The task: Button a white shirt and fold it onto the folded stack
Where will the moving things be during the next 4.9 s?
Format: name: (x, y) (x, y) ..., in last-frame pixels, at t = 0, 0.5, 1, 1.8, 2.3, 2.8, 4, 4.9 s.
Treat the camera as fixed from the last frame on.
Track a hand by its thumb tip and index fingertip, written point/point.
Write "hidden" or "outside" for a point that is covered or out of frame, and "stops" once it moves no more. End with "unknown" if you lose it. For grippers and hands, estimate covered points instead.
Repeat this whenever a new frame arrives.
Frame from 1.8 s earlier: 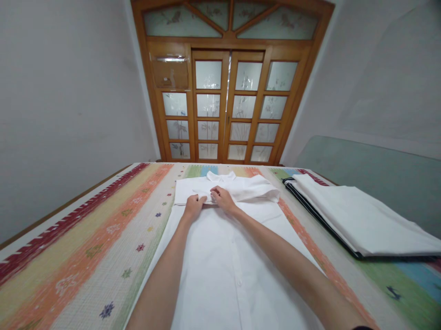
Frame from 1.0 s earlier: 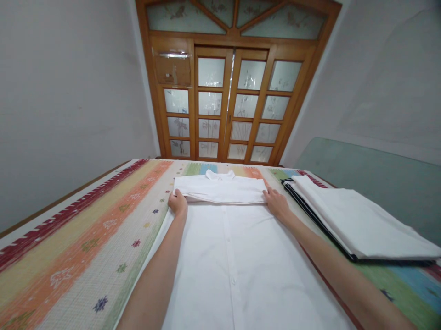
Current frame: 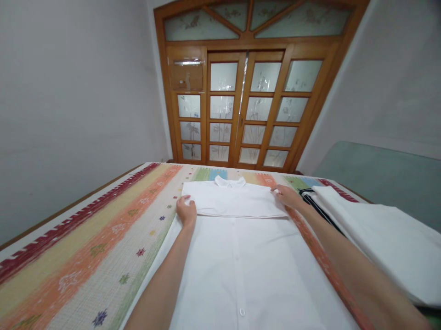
white button-up shirt: (236, 246) (236, 244) (235, 243) (235, 245) (235, 247) (236, 248) (238, 284) (238, 284)
left hand: (190, 202)/(188, 196) (187, 203)/(188, 195) (187, 205)/(185, 194) (186, 203)/(189, 196) (207, 204)/(206, 202) (208, 205)/(203, 199) (206, 229)/(203, 215) (137, 297)/(135, 269)
right hand: (280, 194)/(271, 192) (274, 192)/(271, 192) (271, 190)/(272, 192) unknown

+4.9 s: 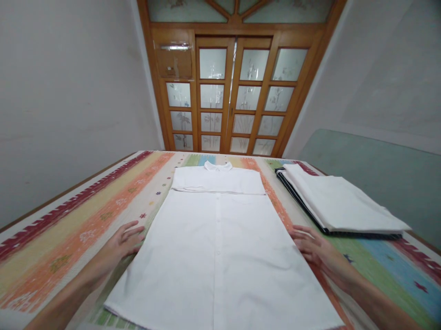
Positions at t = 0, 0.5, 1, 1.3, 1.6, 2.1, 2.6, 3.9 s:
left hand: (144, 233)/(140, 222) (154, 229)/(151, 214) (163, 212)/(164, 206) (159, 211)/(159, 205) (157, 213)/(158, 206) (164, 212)/(164, 211) (163, 207)/(160, 213) (160, 224)/(159, 212)
right hand: (296, 237)/(290, 228) (290, 246)/(282, 241) (277, 218)/(272, 210) (284, 218)/(277, 212) (284, 218)/(279, 217) (280, 213)/(280, 216) (283, 210)/(284, 215) (290, 241)/(286, 230)

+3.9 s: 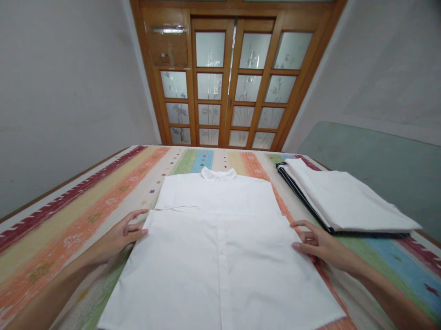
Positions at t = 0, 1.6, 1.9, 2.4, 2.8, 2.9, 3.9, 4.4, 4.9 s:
white button-up shirt: (222, 242) (218, 204) stops
left hand: (150, 229)/(151, 213) (157, 187)/(161, 185) (154, 212)/(152, 211) (154, 219)/(145, 226) (151, 232)/(139, 234) (151, 230)/(139, 232) (202, 220)/(205, 217) (194, 201)/(189, 198) (191, 196)/(184, 184)

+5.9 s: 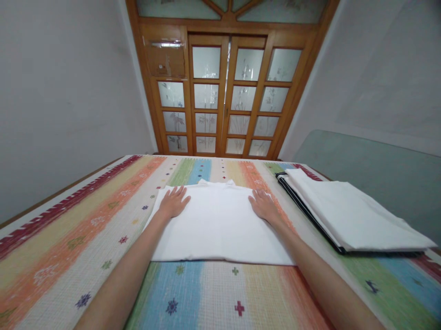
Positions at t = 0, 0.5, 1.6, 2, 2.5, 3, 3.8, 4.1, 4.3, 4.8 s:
left hand: (189, 198)/(186, 190) (207, 211)/(202, 200) (208, 243)/(214, 225) (180, 239)/(182, 220) (154, 230)/(155, 216) (193, 208)/(191, 199) (200, 196)/(197, 188) (174, 196)/(169, 189) (178, 196)/(171, 189) (206, 200)/(205, 192)
right hand: (250, 198)/(253, 192) (231, 208)/(236, 197) (208, 247)/(209, 219) (222, 264)/(221, 227) (254, 221)/(262, 208) (244, 206)/(250, 196) (233, 196)/(236, 189) (252, 199)/(257, 191) (249, 198)/(258, 191) (217, 200)/(218, 191)

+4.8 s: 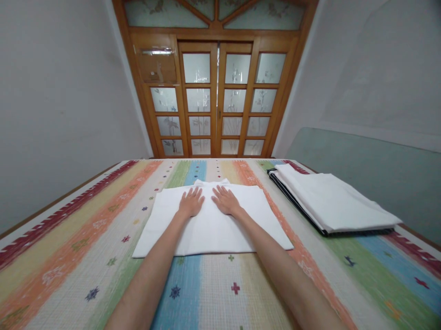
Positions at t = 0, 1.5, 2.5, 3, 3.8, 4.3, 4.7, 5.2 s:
white button-up shirt: (212, 219) (212, 219) (212, 219) (212, 221) (215, 233) stops
left hand: (202, 198)/(201, 191) (185, 230)/(180, 215) (204, 252)/(205, 230) (224, 286)/(224, 249) (184, 239)/(184, 229) (175, 222)/(176, 215) (176, 207)/(171, 203) (186, 212)/(185, 203)
right hand: (212, 197)/(213, 189) (237, 225)/(238, 209) (224, 244)/(212, 231) (207, 201)/(206, 192) (223, 198)/(229, 182) (247, 209)/(252, 194) (244, 203)/(247, 191) (241, 213)/(236, 203)

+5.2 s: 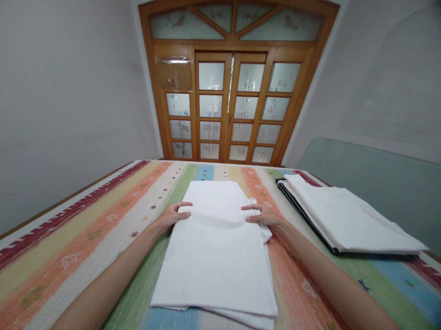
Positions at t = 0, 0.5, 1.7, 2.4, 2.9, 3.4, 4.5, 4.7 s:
white button-up shirt: (216, 240) (218, 240) (234, 269) (223, 261) (224, 258) (223, 237) stops
left hand: (193, 214)/(192, 206) (186, 207)/(183, 198) (169, 207)/(167, 207) (186, 219)/(181, 214) (193, 240)/(192, 247) (196, 236)/(198, 235) (221, 242)/(221, 223) (236, 267)/(236, 234)
right hand: (246, 220)/(242, 210) (253, 205)/(252, 196) (282, 197)/(280, 192) (256, 213)/(255, 208) (261, 232)/(266, 234) (257, 225)/(264, 220) (247, 204)/(244, 202) (239, 207)/(237, 200)

